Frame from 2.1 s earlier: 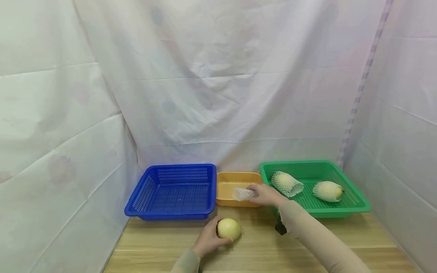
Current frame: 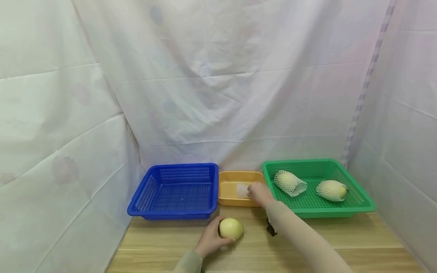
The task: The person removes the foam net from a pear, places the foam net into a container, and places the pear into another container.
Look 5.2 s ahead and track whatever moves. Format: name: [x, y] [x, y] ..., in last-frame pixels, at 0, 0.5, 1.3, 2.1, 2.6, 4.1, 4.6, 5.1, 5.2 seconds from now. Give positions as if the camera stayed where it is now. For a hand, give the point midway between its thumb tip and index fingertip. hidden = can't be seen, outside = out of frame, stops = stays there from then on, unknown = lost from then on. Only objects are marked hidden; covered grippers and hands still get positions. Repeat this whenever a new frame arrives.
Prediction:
right hand: [249, 197] [246, 204] [258, 196] [273, 203] [274, 205] [277, 211] stops

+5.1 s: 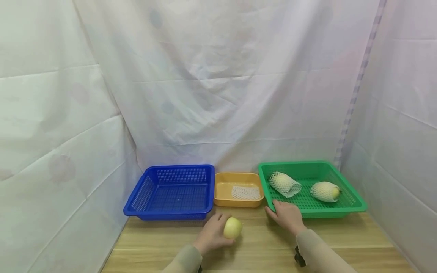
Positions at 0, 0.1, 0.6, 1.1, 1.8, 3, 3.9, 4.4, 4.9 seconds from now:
bare yellow pear: [232, 227] [233, 227] [231, 219] [223, 207] [213, 193] [202, 181] stops
left hand: [233, 231] [234, 230] [232, 221] [224, 209] [214, 193] [202, 182] stops

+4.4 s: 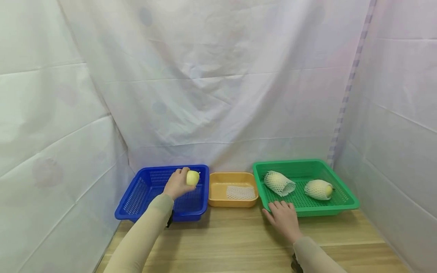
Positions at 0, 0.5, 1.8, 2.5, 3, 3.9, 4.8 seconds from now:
bare yellow pear: [192, 178] [194, 180] [195, 182] [196, 185] [196, 186] [197, 190] [197, 193]
left hand: [191, 180] [194, 180] [195, 185] [196, 188] [196, 189] [196, 191] [196, 195]

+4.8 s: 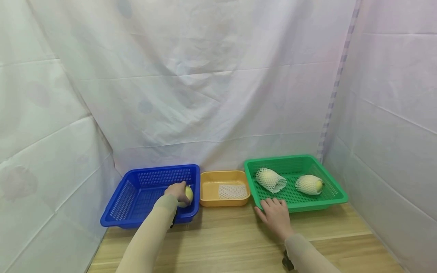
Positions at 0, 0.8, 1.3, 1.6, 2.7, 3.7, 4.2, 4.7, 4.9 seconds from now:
left hand: [187, 197] [187, 197] [187, 196] [186, 196] [186, 192] [197, 217] stops

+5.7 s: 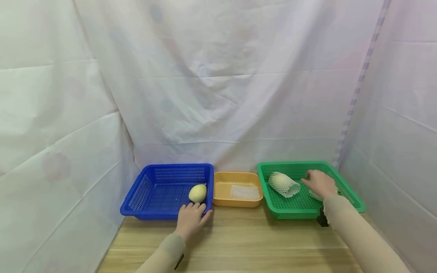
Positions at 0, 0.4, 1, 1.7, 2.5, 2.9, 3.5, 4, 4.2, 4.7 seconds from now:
right hand: [305, 182] [311, 181] [316, 188] [320, 193] [324, 194] [322, 198] stops

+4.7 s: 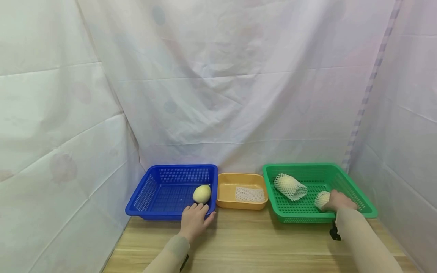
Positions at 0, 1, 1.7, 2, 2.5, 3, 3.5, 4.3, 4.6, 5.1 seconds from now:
pear in foam net: [326, 200] [328, 199] [322, 195] [320, 194] [317, 192] [316, 190] [312, 187] [307, 185] stops
right hand: [329, 204] [329, 200] [324, 197] [322, 196] [318, 195] [316, 193] [313, 190] [307, 189] stops

